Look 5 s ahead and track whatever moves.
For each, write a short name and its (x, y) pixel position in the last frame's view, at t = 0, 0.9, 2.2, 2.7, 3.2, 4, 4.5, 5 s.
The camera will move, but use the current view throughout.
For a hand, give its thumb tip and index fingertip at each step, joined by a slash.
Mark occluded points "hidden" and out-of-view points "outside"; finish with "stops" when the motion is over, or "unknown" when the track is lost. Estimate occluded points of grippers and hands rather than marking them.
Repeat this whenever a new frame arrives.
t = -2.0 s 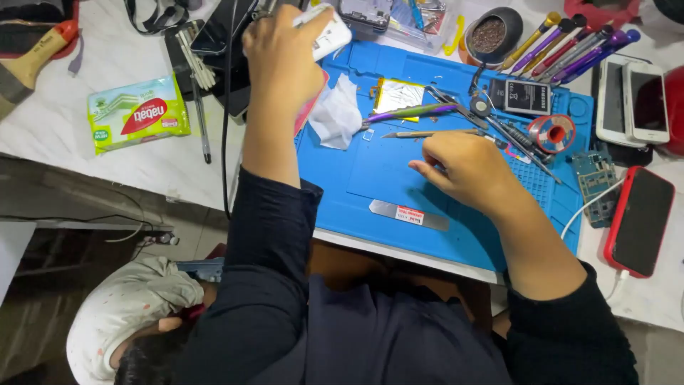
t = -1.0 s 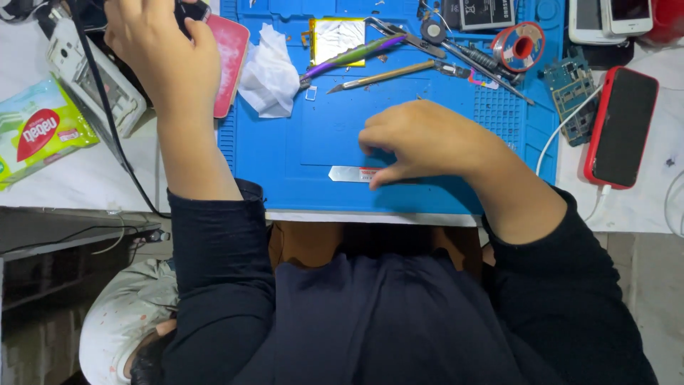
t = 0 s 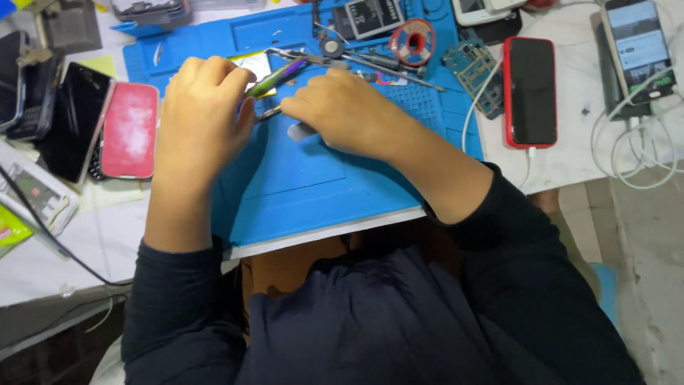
white iPhone: (502, 3) (502, 3) (502, 3) (502, 3) (502, 3) (502, 3) (502, 3) outside
flat metal opening tool with red label: (310, 128) (331, 97) stops
purple and green toothbrush: (269, 81) (260, 49) (245, 38) (280, 79) (282, 95) (306, 43) (306, 30) (297, 35)
gold-handled craft knife: (275, 111) (308, 67) (285, 136) (289, 132) (289, 132) (289, 132) (289, 132) (296, 125)
crumpled white tissue: (183, 116) (163, 99) hidden (172, 116) stops
left hand: (243, 102)/(240, 87) (241, 62)/(250, 49) (234, 50)/(233, 42) (272, 86)/(270, 82) (255, 78)/(252, 83) (250, 80)/(244, 49) (250, 100)/(245, 54) (292, 134)/(294, 94)
right hand: (294, 126)/(309, 122) (340, 54)/(329, 54) (305, 129)/(302, 123) (286, 100)/(278, 79) (293, 104)/(297, 90) (341, 42)/(342, 27) (349, 38)/(337, 28) outside

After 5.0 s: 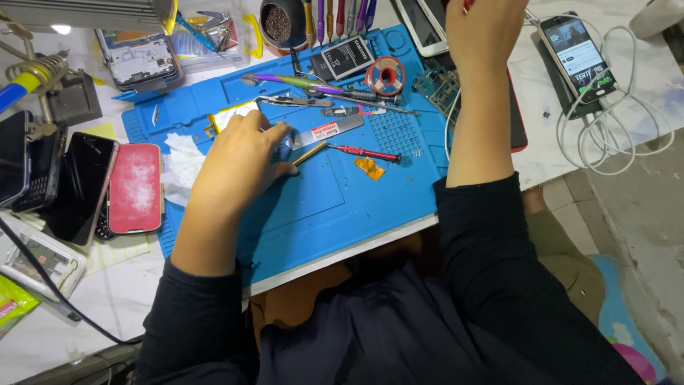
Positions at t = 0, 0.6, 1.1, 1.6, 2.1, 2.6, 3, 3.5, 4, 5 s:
white iPhone: (440, 11) (434, 11) (433, 10) outside (309, 127) (294, 128) (235, 82) (198, 88) (195, 83) (209, 90)
flat metal opening tool with red label: (325, 130) (325, 130) (325, 130) (325, 130) (325, 130) (325, 130) (325, 130) (325, 130) (315, 138) (312, 139)
gold-handled craft knife: (294, 163) (284, 139) (284, 133) (282, 141) (275, 144) (265, 149) (256, 154) stops
left hand: (291, 171)/(288, 135) (266, 147)/(273, 141) (254, 143)/(268, 134) (267, 151)/(266, 136) (315, 152)/(301, 95) (317, 162)/(292, 78) (241, 114)/(261, 68) (152, 75)/(208, 61) (198, 73)/(194, 78) (226, 88)/(195, 74)
right hand: outside (438, 19)/(451, 3) (422, 30)/(445, 3) outside (304, 171)/(313, 110) (306, 169)/(314, 90) (303, 105)/(302, 87) (307, 109)/(302, 113) (316, 149)/(320, 141) (310, 143)/(313, 139)

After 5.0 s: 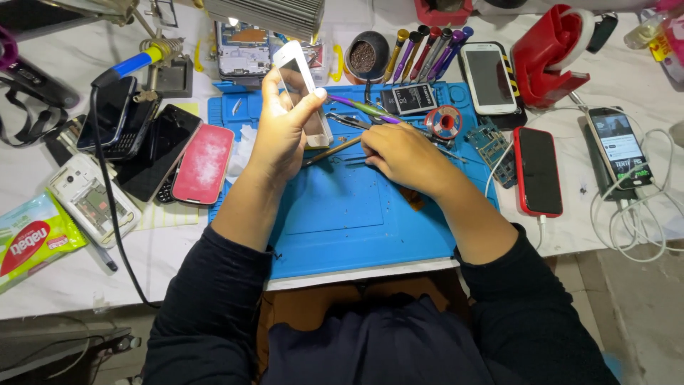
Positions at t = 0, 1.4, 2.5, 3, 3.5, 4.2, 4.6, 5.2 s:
white iPhone: (302, 94) (336, 125) (341, 137) (345, 135) (346, 135) stops
flat metal opening tool with red label: (363, 159) (407, 119) (400, 138) (404, 141) (404, 138) (405, 138) (412, 123) (407, 126)
left hand: (322, 95)/(298, 78) (351, 114)/(328, 98) (340, 100)/(339, 107) (339, 105)/(337, 109) (342, 106)/(339, 108) (344, 106)/(342, 107) (344, 106)/(339, 110) (363, 116)/(344, 98)
right hand: (368, 160)/(374, 157) (373, 126)/(380, 114) (365, 131)/(372, 129) (372, 127)/(375, 128) (372, 125)/(378, 126) (373, 123)/(378, 125) (375, 120)/(378, 119) (368, 127)/(371, 124)

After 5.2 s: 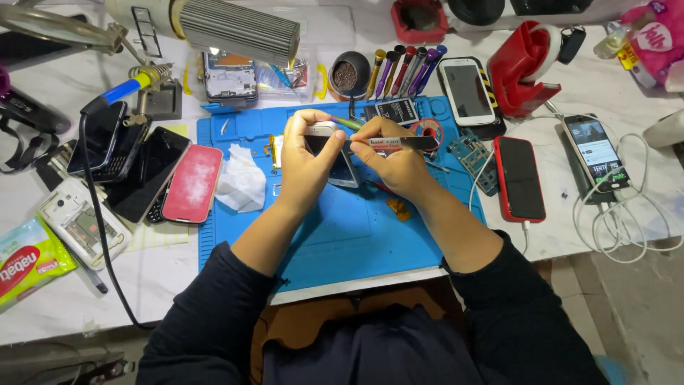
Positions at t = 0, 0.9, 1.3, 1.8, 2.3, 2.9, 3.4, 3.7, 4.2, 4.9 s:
flat metal opening tool with red label: (388, 142) (383, 156) (396, 201) (424, 135) (383, 176) (381, 178) (387, 168) (385, 169) (392, 151) (387, 153)
left hand: (345, 134)/(326, 118) (341, 135)/(324, 128) (337, 134)/(319, 125) (328, 126)/(310, 119) (334, 131)/(319, 123) (334, 130)/(320, 124) (336, 130)/(320, 128) (341, 132)/(328, 133) (324, 124)/(331, 132) (329, 127)/(333, 134)
right hand: (351, 144)/(354, 142) (349, 154)/(351, 154) (371, 190)/(345, 150) (411, 129)/(434, 74) (363, 168)/(339, 150) (359, 172)/(337, 153) (382, 172)/(353, 150) (357, 155)/(356, 152) (360, 141)/(362, 139) (356, 144)/(360, 144)

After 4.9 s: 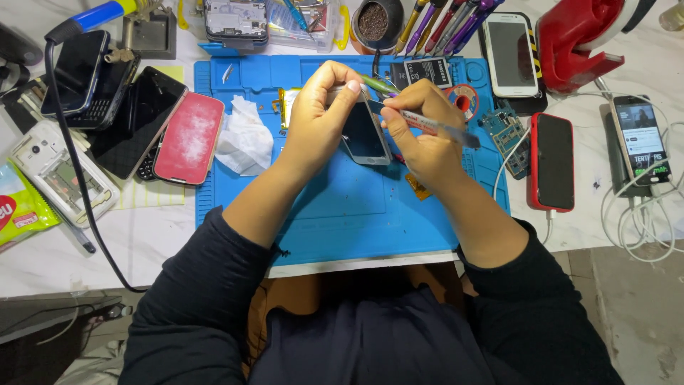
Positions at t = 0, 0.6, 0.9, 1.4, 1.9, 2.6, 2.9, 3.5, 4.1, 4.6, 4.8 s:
flat metal opening tool with red label: (423, 122) (427, 114) (408, 141) (382, 155) (421, 104) (389, 145) (393, 141) (419, 104) (418, 96) (416, 124) (420, 129)
left hand: (356, 83)/(359, 92) (371, 95)/(370, 102) (361, 85)/(362, 93) (361, 85)/(363, 87) (364, 88)/(362, 99) (358, 92)/(357, 94) (359, 95)/(359, 95) (361, 96)/(360, 99) (358, 91)/(357, 92) (355, 96)/(355, 90) (353, 94)/(353, 89)
right hand: (387, 107)/(391, 107) (387, 107)/(392, 108) (379, 120)/(382, 121) (372, 121)/(371, 127) (380, 104)/(387, 107) (372, 124)/(375, 127) (373, 122)/(374, 125) (377, 108)/(381, 109) (375, 104)/(383, 106) (379, 110)/(381, 118) (381, 112)/(384, 116)

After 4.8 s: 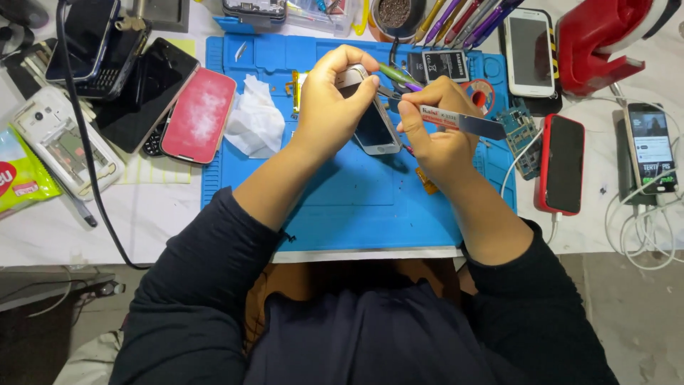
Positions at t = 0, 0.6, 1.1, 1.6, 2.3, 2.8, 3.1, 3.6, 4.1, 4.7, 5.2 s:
flat metal opening tool with red label: (442, 118) (432, 120) (420, 126) (414, 127) (441, 91) (439, 96) (436, 92) (448, 112) (433, 113) (427, 116) (425, 120)
left hand: (374, 78)/(374, 73) (377, 78)/(378, 70) (377, 79)/(378, 73) (376, 78)/(373, 75) (380, 88)/(374, 78) (380, 98)/(376, 80) (380, 96)/(376, 82) (374, 90)/(370, 60) (371, 88)/(363, 47) (368, 84)/(360, 59) (369, 84)/(361, 63)
right hand: (403, 98)/(405, 103) (396, 101)/(397, 107) (394, 105)/(394, 108) (394, 113)/(395, 115) (394, 103)/(402, 106) (394, 106)/(402, 107) (393, 106)/(400, 105) (402, 103)/(405, 109) (394, 105)/(398, 111) (388, 105)/(392, 110) (392, 112)/(396, 119)

